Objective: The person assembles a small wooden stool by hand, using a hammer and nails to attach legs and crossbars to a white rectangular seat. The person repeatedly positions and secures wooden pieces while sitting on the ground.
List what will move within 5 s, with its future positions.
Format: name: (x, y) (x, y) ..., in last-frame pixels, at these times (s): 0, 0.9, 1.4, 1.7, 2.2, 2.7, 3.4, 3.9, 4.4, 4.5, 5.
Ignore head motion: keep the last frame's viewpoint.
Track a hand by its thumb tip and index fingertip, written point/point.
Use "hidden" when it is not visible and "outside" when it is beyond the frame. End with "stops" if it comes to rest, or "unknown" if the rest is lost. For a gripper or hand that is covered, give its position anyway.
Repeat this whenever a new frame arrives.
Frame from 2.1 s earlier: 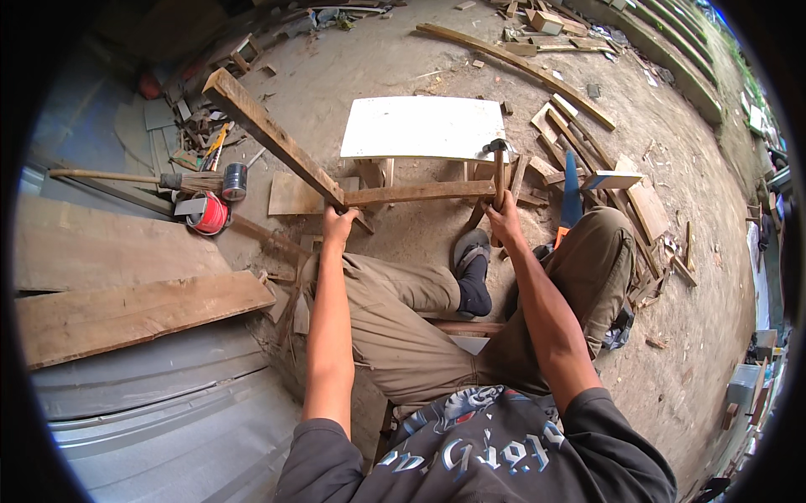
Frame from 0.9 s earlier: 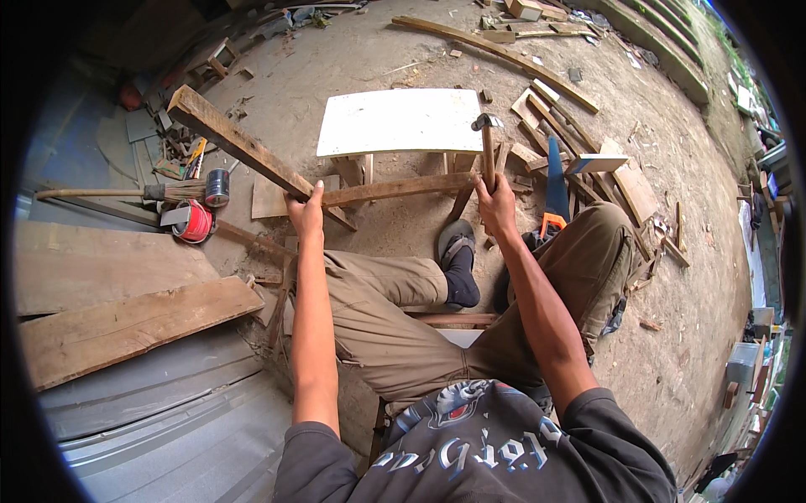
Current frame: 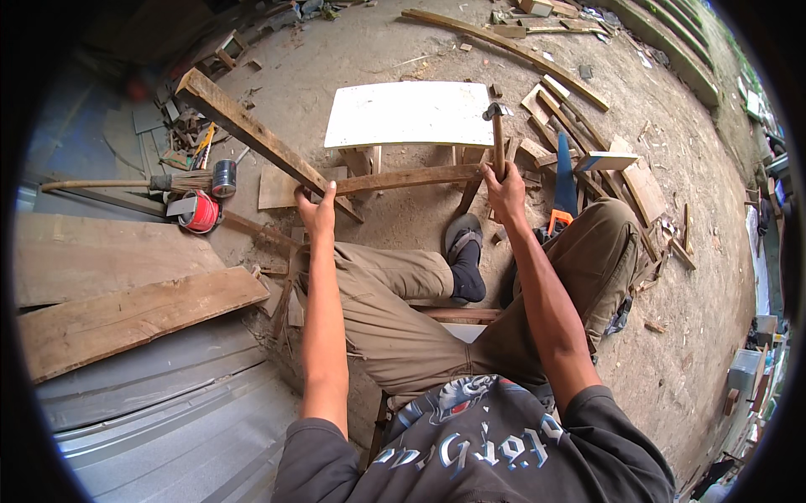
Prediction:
wooden leg and crossbar frame: (348, 186) (346, 186) (345, 191) (346, 187) (349, 184) (353, 186) (370, 182) (374, 180) (380, 177) stops
wood-handled claw hammer: (499, 146) (504, 177) (500, 183) (500, 190) (551, 181) (566, 225) (536, 222) (532, 231) stops
left hand: (328, 182)/(303, 182) (465, 196)/(448, 151) (458, 199)/(446, 159) (457, 202)/(446, 162) (468, 187)/(464, 155) (466, 187)/(465, 161) (471, 181)/(466, 162) (469, 180)/(464, 161) (466, 177)/(461, 159) stops
right hand: (483, 165)/(494, 166) (501, 212)/(506, 210) (501, 219)/(509, 218) (500, 222)/(509, 225) (528, 202)/(528, 219) (542, 239)/(538, 257) (514, 236)/(519, 236) (539, 257)/(542, 255) (529, 245)/(526, 231) (524, 248)/(519, 235) (547, 254)/(550, 252)

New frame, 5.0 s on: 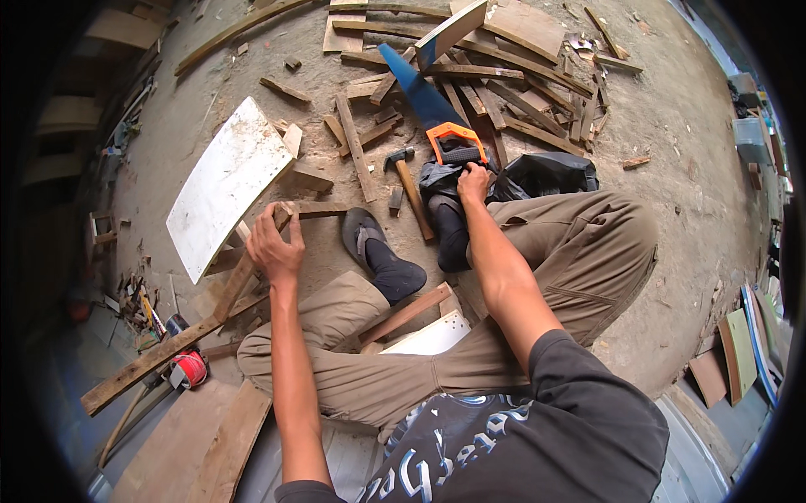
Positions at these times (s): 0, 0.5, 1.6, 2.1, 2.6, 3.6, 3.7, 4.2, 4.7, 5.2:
small metal nail: hidden hidden hidden hidden hidden (291, 182) (284, 188) (291, 200) stops
left hand: (293, 214)/(275, 203) (293, 215)/(273, 203) (296, 212)/(276, 201) (298, 211)/(278, 200) (298, 212)/(278, 201) (296, 208)/(277, 186) (297, 210)/(276, 188) (302, 209)/(281, 195) stops
right hand: (465, 170)/(467, 165) (457, 168)/(460, 171) (470, 160)/(471, 163) (471, 165)/(472, 164) (469, 168)/(471, 167) (296, 184)/(299, 178) (289, 189)/(292, 182) (294, 185)/(294, 185) (311, 171)/(299, 182) (312, 176)/(303, 182)

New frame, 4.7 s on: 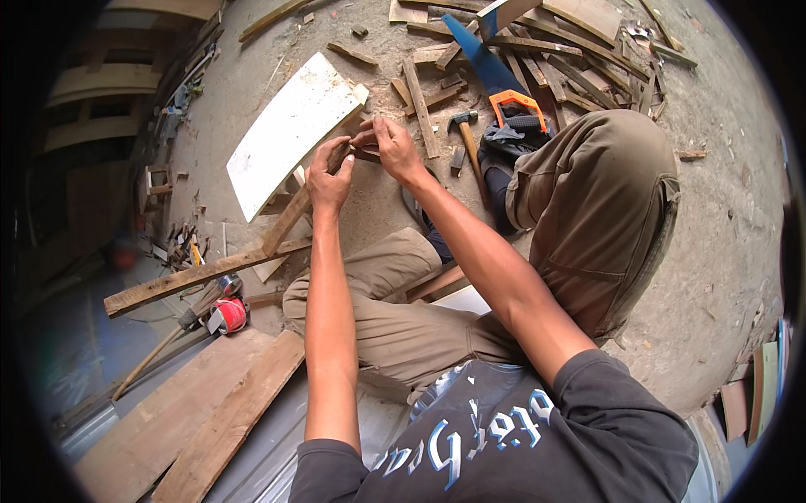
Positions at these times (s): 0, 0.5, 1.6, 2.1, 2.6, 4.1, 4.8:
small metal nail: (350, 145) (349, 143) (351, 149) (352, 131) (342, 130) (342, 135) (349, 142)
left hand: (353, 158)/(347, 137) (357, 157)/(347, 137) (349, 158)/(336, 131) (355, 150)/(341, 131) (358, 147)/(344, 130) (354, 138)/(347, 135) (351, 145)/(345, 141)
right hand: (376, 117)/(363, 129) (376, 122)/(367, 130) (362, 149)/(361, 142) (360, 132)/(352, 117) (349, 129)/(342, 121) (353, 133)/(340, 130) (476, 165)/(480, 155)

